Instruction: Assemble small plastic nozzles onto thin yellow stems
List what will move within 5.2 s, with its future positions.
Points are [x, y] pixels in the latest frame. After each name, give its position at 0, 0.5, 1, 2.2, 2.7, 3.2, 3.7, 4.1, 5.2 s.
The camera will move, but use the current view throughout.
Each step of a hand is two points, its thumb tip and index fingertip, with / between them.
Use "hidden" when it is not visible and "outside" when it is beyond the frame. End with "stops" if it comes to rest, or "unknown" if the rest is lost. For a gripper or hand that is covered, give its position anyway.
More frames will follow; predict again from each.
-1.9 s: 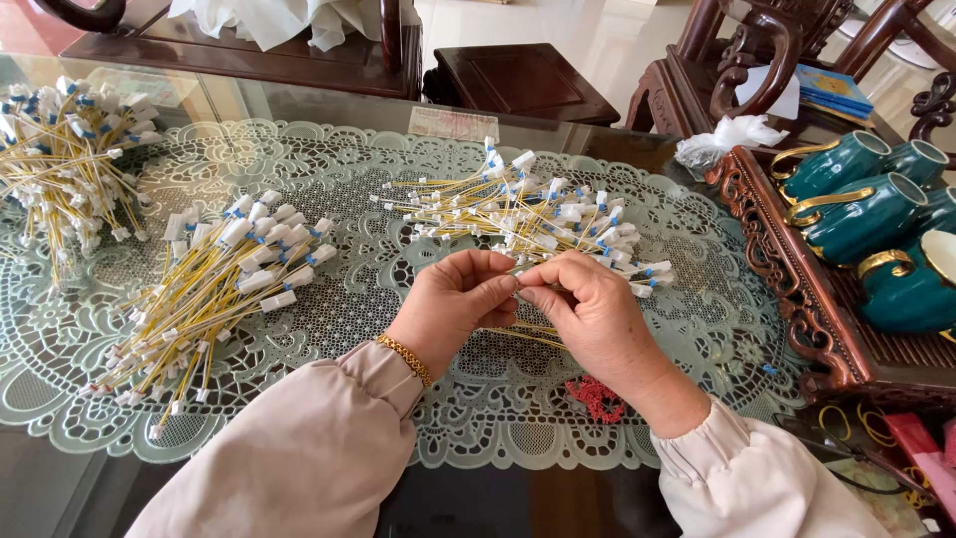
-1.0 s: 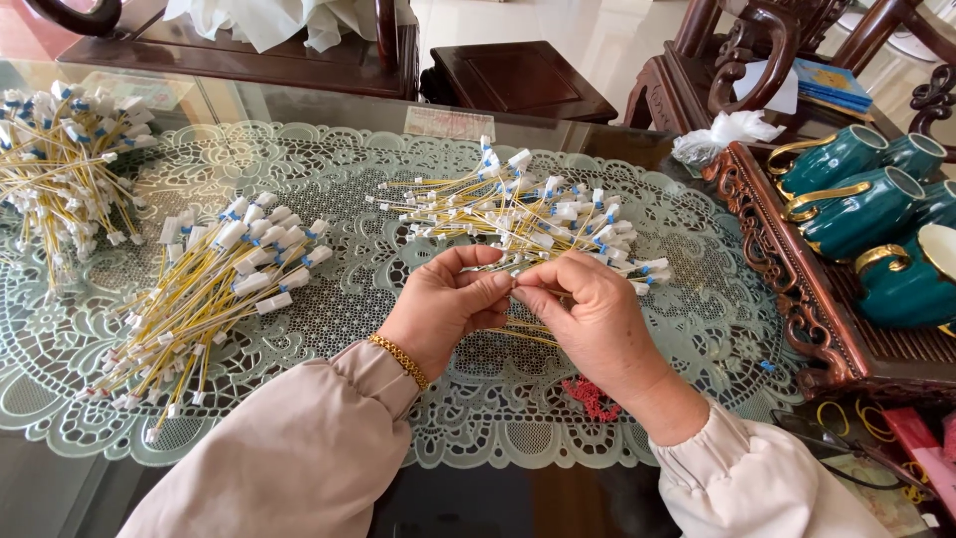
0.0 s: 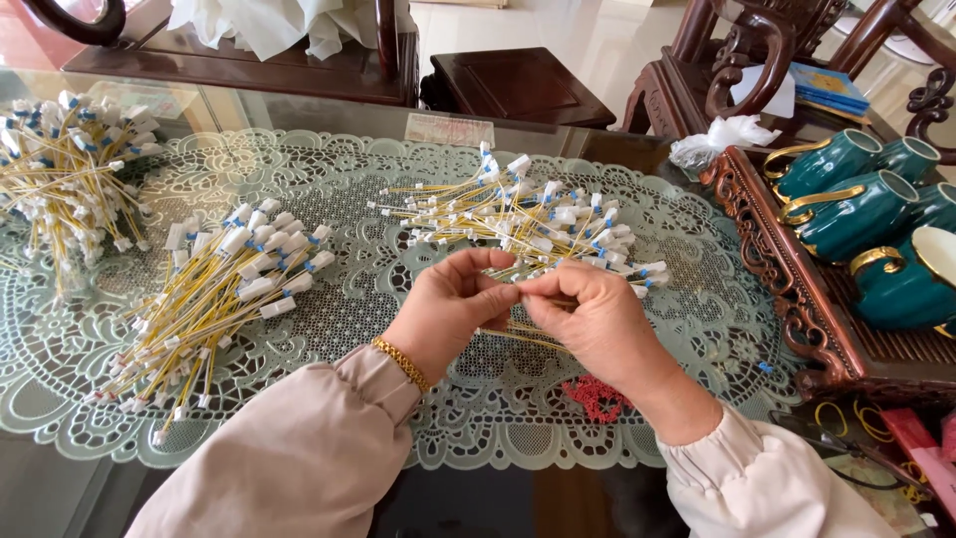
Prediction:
yellow stem with white connectors: [559, 299] [546, 317] [546, 317] [546, 317] [546, 317] hidden hidden hidden hidden
yellow stem with white connectors: hidden hidden [558, 223] [557, 290] [556, 294] [523, 282] [520, 283] [542, 281] [548, 290]
left hand: [522, 291]/[513, 267] [504, 317]/[516, 304] [496, 279]/[495, 255] [500, 285]/[498, 294] [500, 288]/[500, 295] [506, 288]/[508, 277] [510, 285]/[512, 286] [503, 278]/[507, 282] [507, 282]/[503, 270]
right hand: [531, 300]/[518, 296] [566, 237]/[565, 231] [567, 214]/[565, 208] [552, 364]/[567, 357] [548, 375]/[557, 375] [533, 259]/[526, 282] [517, 271]/[508, 276] [518, 273]/[511, 274] [516, 286]/[513, 282]

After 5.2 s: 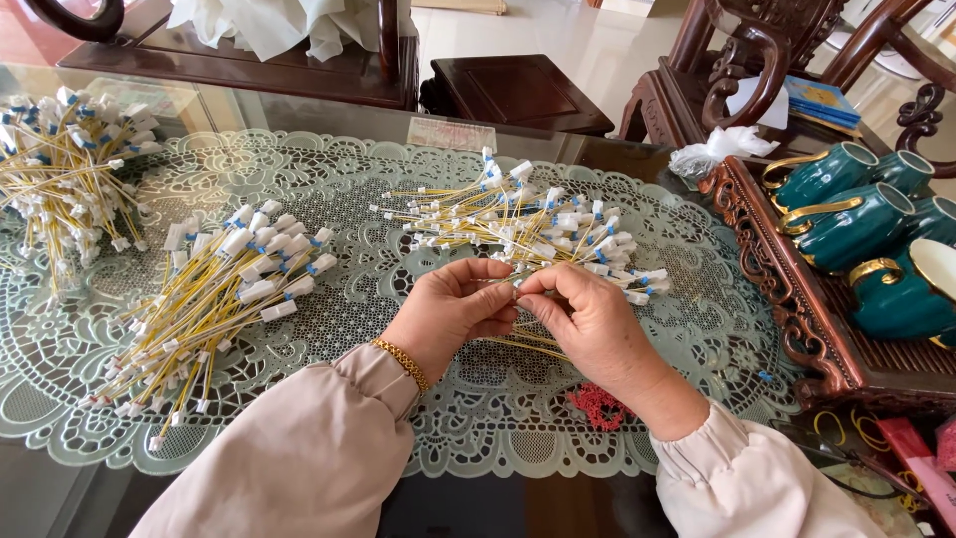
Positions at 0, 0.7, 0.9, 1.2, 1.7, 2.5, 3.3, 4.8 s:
yellow stem with white connectors: [556, 296] [561, 304] [565, 306] [564, 307] [568, 307] [553, 317] [553, 317] hidden
yellow stem with white connectors: hidden hidden hidden hidden hidden [573, 268] [638, 327] [564, 309]
left hand: [514, 287]/[509, 276] [514, 293]/[506, 270] [518, 297]/[507, 270] [521, 299]/[510, 272] [526, 306]/[517, 270] [503, 321]/[514, 289] [483, 262]/[475, 229] [514, 290]/[509, 292]
right hand: [524, 292]/[521, 288] [526, 300]/[525, 297] [530, 301]/[527, 299] [531, 303]/[523, 298] [541, 315]/[536, 311] [561, 267]/[563, 264] [602, 283]/[596, 286] [572, 398]/[578, 394]

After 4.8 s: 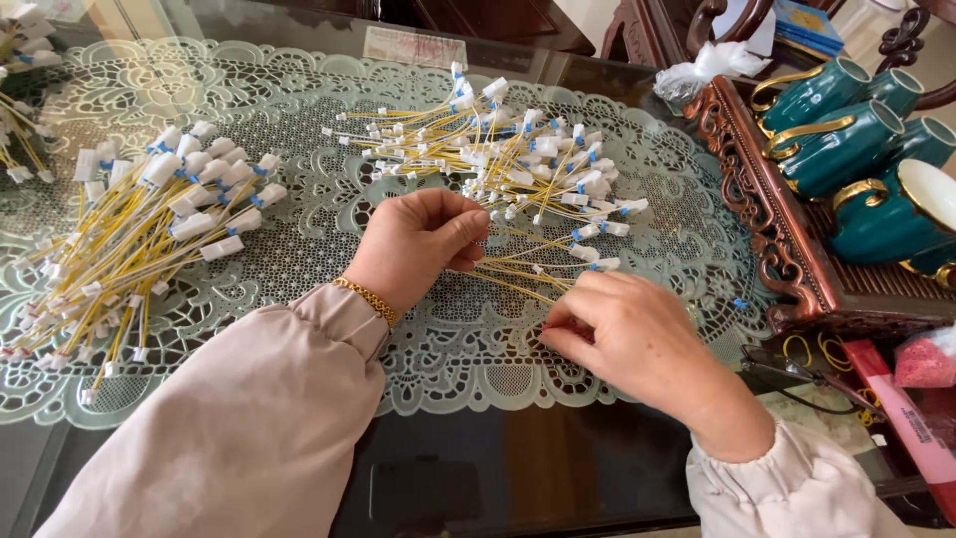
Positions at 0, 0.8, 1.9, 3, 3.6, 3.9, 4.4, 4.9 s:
yellow stem with white connectors: [541, 239] [536, 241] [526, 288] [531, 293] [512, 284] stops
left hand: [487, 219]/[481, 222] [488, 223]/[485, 224] [490, 224]/[491, 219] [485, 225]/[490, 219] [481, 211]/[487, 213] stops
right hand: [549, 330]/[555, 326] [543, 326]/[538, 320] [507, 199]/[499, 219] [499, 209]/[491, 209] [498, 209]/[493, 213] [499, 212]/[496, 214] stops

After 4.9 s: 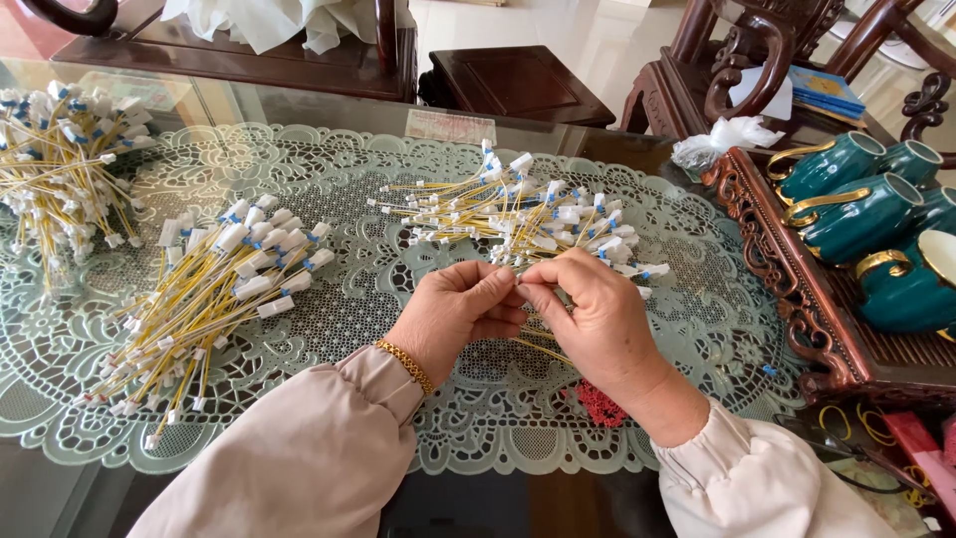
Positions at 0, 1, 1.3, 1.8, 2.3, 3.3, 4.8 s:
yellow stem with white connectors: [544, 351] [568, 288] [566, 293] [633, 382] [625, 365] hidden hidden
left hand: [510, 270]/[514, 289] [514, 272]/[519, 288] [523, 275]/[525, 291] [502, 293]/[502, 301] [521, 326]/[527, 326] [529, 313]/[529, 314] [533, 303]/[539, 298]
right hand: [529, 284]/[525, 281] [538, 290]/[532, 286] [541, 298]/[536, 301] [576, 332]/[576, 338] [587, 321]/[580, 329] [560, 404]/[573, 400] [546, 285]/[534, 284]

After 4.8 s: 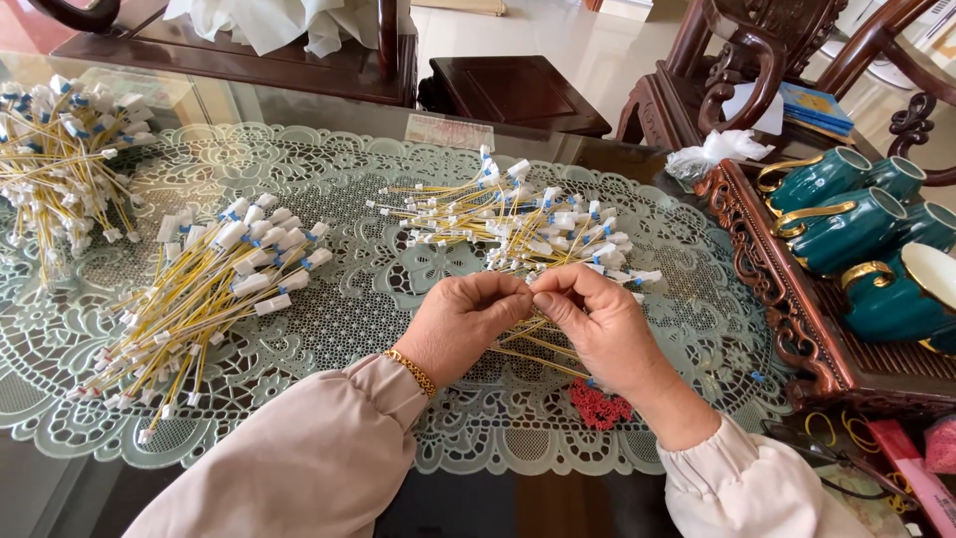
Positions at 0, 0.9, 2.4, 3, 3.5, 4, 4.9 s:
yellow stem with white connectors: [541, 326] [540, 320] [561, 305] [566, 310] [571, 312] [571, 311] [571, 305]
left hand: [527, 304]/[534, 300] [527, 286]/[523, 279] [528, 289]/[514, 272] [523, 297]/[513, 280] [529, 302]/[523, 287] [528, 301]/[519, 285] [528, 301]/[518, 280]
right hand: [540, 287]/[529, 286] [540, 286]/[530, 281] [535, 289]/[535, 285] [538, 301]/[535, 295] [537, 300]/[535, 297] [538, 304]/[536, 301] [547, 306]/[542, 301]

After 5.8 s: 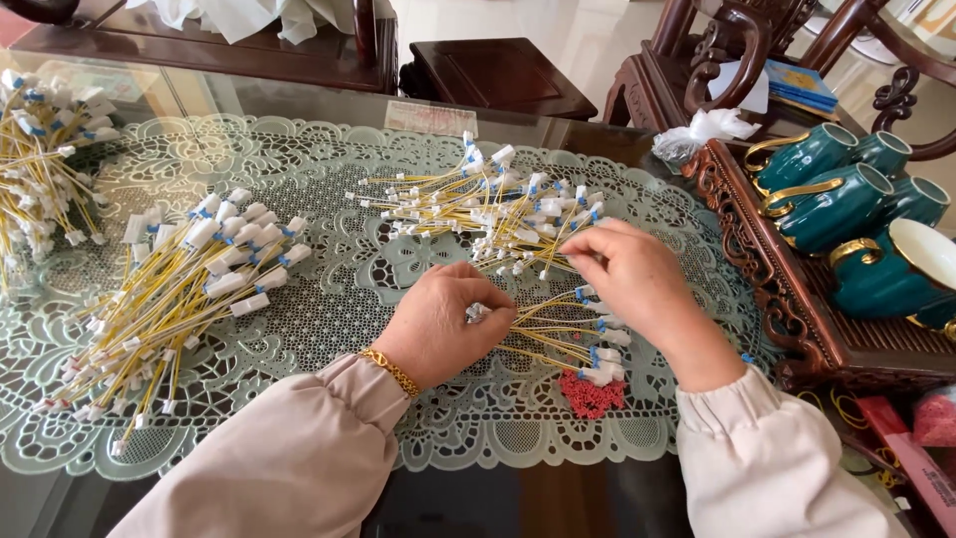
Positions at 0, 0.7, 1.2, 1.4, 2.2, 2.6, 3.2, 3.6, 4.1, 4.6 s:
yellow stem with white connectors: [565, 239] [564, 244] [554, 275] [540, 283] [552, 296] [552, 300] [538, 335] stops
left hand: [507, 314]/[514, 309] [492, 299]/[503, 282] [502, 277]/[502, 270] [501, 285]/[501, 271] [498, 292]/[504, 281] [500, 294]/[506, 284] [499, 290]/[503, 281] [506, 286]/[505, 276] stops
right hand: [577, 255]/[566, 249] [546, 261]/[542, 259] [513, 277]/[523, 272] [548, 278]/[542, 278] [564, 359]/[565, 367] [542, 380]/[546, 375] [523, 292]/[528, 277] [522, 281]/[523, 280] [505, 288]/[509, 280] [508, 287]/[511, 284]

